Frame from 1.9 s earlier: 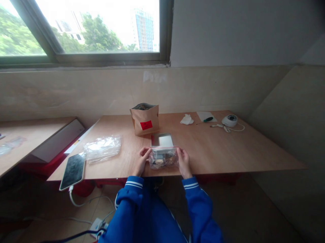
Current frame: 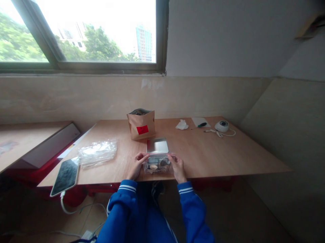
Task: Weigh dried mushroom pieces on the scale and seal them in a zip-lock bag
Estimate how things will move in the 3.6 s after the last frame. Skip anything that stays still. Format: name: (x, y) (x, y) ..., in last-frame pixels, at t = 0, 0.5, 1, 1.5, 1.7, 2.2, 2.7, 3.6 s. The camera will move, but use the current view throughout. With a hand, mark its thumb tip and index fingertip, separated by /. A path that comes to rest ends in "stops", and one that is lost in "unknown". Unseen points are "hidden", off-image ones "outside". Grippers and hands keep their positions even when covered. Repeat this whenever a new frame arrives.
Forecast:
right hand: (169, 156)/(167, 155) (167, 155)/(165, 155) (168, 156)/(166, 156) (165, 156)/(163, 156) (164, 156)/(163, 156) (164, 157)/(163, 157) (161, 158)/(162, 158) (160, 160)/(160, 161)

